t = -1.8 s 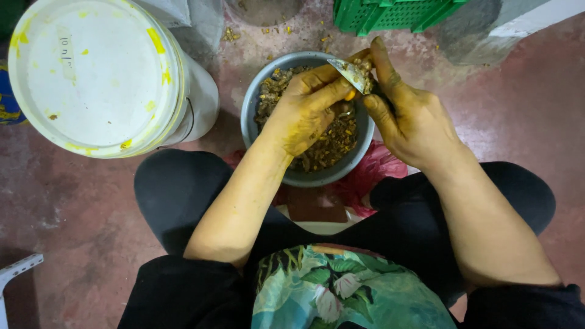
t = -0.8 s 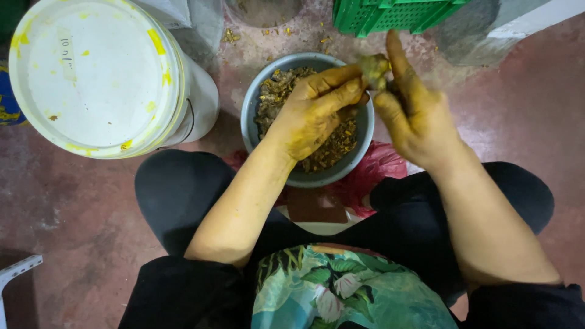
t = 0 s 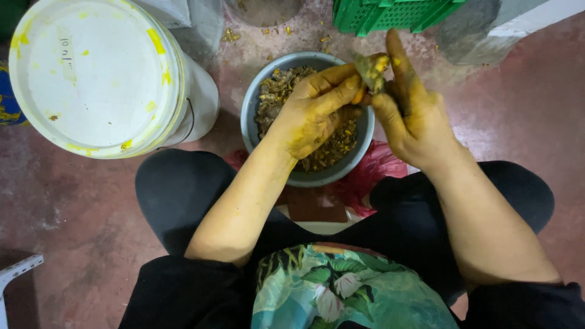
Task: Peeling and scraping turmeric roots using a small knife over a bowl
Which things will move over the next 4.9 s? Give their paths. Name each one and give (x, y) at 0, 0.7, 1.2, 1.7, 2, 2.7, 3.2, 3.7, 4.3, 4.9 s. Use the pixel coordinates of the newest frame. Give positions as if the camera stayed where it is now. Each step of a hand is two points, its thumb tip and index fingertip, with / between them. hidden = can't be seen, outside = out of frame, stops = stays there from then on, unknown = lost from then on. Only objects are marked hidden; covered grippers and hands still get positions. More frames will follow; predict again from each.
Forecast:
small knife: (375, 82) (376, 83) (377, 75) (377, 75) (376, 76) (364, 93) (398, 56) (359, 96) (363, 93) (371, 87)
left hand: (357, 84)/(374, 77) (357, 87)/(371, 74) (366, 82)/(374, 57) (360, 82)/(376, 69) (360, 82)/(378, 71) (364, 91)/(378, 70) (367, 84)/(382, 65) (359, 86)/(373, 63) (354, 85)/(365, 77) (357, 88)/(367, 83)
right hand: (376, 98)/(395, 37) (375, 95)/(390, 44) (377, 91)/(380, 49) (378, 91)/(380, 47) (381, 93)/(382, 47) (368, 109)/(389, 42) (394, 72)/(392, 42) (364, 111)/(380, 44) (369, 108)/(385, 45) (371, 102)/(390, 41)

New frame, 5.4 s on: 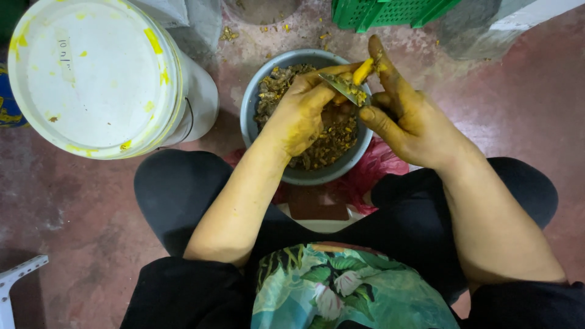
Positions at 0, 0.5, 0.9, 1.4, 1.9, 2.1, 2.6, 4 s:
small knife: (358, 97) (370, 78) (357, 95) (361, 88) (373, 66) (364, 79) (356, 87) (365, 82)
slender yellow turmeric root: (355, 80) (354, 88) (357, 79) (360, 79) (357, 88) (356, 85) (356, 74) (344, 64)
left hand: (347, 84)/(369, 67) (351, 80)/(368, 79) (348, 86)/(367, 80) (355, 84)/(368, 83) (351, 85)/(367, 76) (351, 80)/(348, 96) (348, 78)/(354, 81) (348, 69)/(361, 44)
right hand: (362, 114)/(374, 41) (372, 94)/(373, 46) (361, 113)/(381, 41) (363, 104)/(386, 35) (374, 84)/(367, 48) (367, 97)/(369, 48) (364, 104)/(375, 42) (368, 103)/(383, 40)

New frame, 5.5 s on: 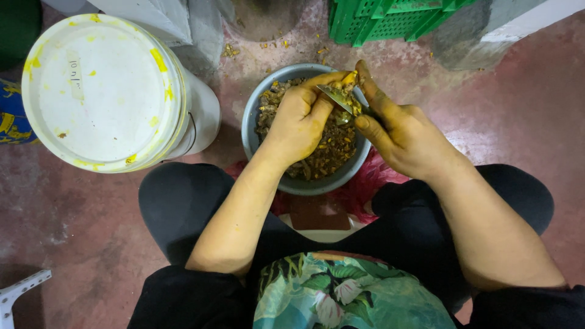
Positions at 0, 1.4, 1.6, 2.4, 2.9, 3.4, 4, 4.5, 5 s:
small knife: (349, 108) (358, 98) (362, 89) (364, 85) (358, 100) (363, 93) (366, 96) (366, 95) (393, 93)
slender yellow turmeric root: (343, 86) (347, 84) (351, 92) (352, 89) (349, 87) (350, 91) (353, 94) (353, 94) (358, 83)
left hand: (333, 92)/(351, 75) (342, 90)/(356, 79) (345, 92)/(347, 105) (353, 94)/(362, 84) (338, 83)/(350, 95) (340, 87)/(356, 86) (343, 89)/(357, 87) (348, 92)/(354, 92) (345, 87)/(355, 76)
right hand: (359, 124)/(360, 71) (364, 113)/(365, 60) (366, 105)/(364, 61) (367, 101)/(363, 65) (364, 116)/(366, 62) (366, 107)/(366, 64) (373, 111)/(365, 70) (373, 111)/(364, 71) (398, 88)/(364, 63)

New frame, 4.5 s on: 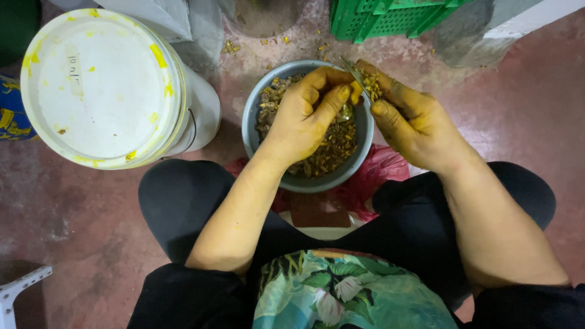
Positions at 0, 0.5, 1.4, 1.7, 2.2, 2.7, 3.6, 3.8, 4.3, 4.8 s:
small knife: (367, 92) (395, 90) (358, 90) (383, 64) (378, 91) (374, 97) (391, 76) (388, 93) (375, 97) (373, 93)
slender yellow turmeric root: (355, 91) (359, 79) (358, 57) (371, 75) (347, 56) (340, 72) (338, 87) (330, 73) (342, 43) (357, 55)
left hand: (349, 89)/(355, 89) (347, 84)/(357, 72) (348, 86)/(353, 59) (369, 101)/(365, 71) (335, 80)/(338, 50) (321, 85)/(345, 60) (324, 84)/(340, 80) (315, 81)/(325, 65) (328, 69)/(329, 44) (337, 75)/(346, 53)
right hand: (375, 109)/(365, 68) (400, 85)/(366, 59) (362, 105)/(373, 53) (383, 78)/(397, 34) (383, 109)/(383, 51) (380, 117)/(374, 72) (396, 94)/(393, 49) (396, 114)/(387, 64) (378, 117)/(372, 67) (381, 101)/(362, 55)

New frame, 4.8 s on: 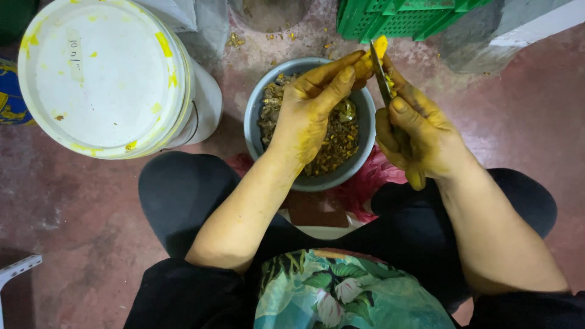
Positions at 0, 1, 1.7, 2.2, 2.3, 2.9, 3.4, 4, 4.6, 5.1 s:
small knife: (387, 94) (388, 89) (385, 79) (391, 86) (383, 92) (404, 88) (388, 92) (419, 75) (381, 99) (379, 107)
slender yellow turmeric root: (372, 55) (382, 61) (375, 67) (378, 72) (373, 79) (372, 85) (374, 78) (379, 73) (364, 82) (359, 81)
left hand: (351, 74)/(361, 53) (373, 92)/(369, 76) (363, 83)/(371, 70) (365, 83)/(371, 73) (358, 84)/(365, 79) (356, 78)/(374, 79) (367, 87)/(371, 77) (355, 79)/(375, 71) (353, 84)/(363, 72) (346, 79)/(359, 73)
right hand: (395, 103)/(376, 55) (388, 106)/(408, 59) (386, 97)/(397, 48) (393, 106)/(402, 54) (390, 108)/(400, 55) (409, 102)/(391, 58) (392, 110)/(397, 57) (416, 96)/(431, 37) (387, 117)/(386, 68) (387, 124)/(383, 71)

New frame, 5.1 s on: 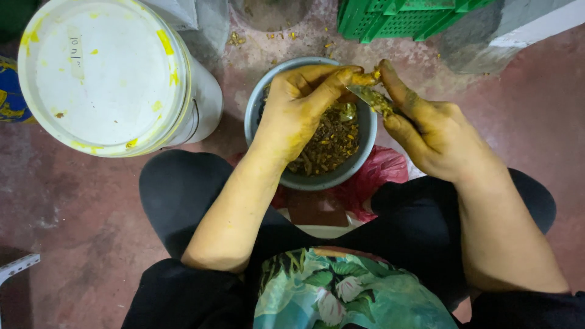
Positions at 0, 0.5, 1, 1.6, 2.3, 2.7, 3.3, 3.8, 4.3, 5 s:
small knife: (381, 105) (381, 95) (382, 86) (396, 111) (376, 123) (374, 133) (422, 141) (424, 164) (417, 86) (392, 47)
slender yellow turmeric root: (362, 79) (366, 76) (368, 75) (332, 135) hidden hidden hidden hidden hidden hidden
left hand: (349, 76)/(362, 70) (353, 78)/(363, 67) (360, 79)/(368, 75) (334, 135)/(324, 138) (368, 122)/(366, 98) (377, 126)/(373, 113) (292, 124)/(292, 124) (312, 119)/(324, 104) (285, 48)/(284, 62) (339, 44)/(342, 44)
right hand: (389, 122)/(385, 69) (388, 114)/(387, 64) (388, 104)/(393, 58) (382, 113)/(384, 92) (370, 135)/(376, 91) (370, 148)/(373, 112) (432, 178)/(420, 117) (430, 198)/(422, 137) (424, 118)/(414, 64) (391, 65)/(381, 25)

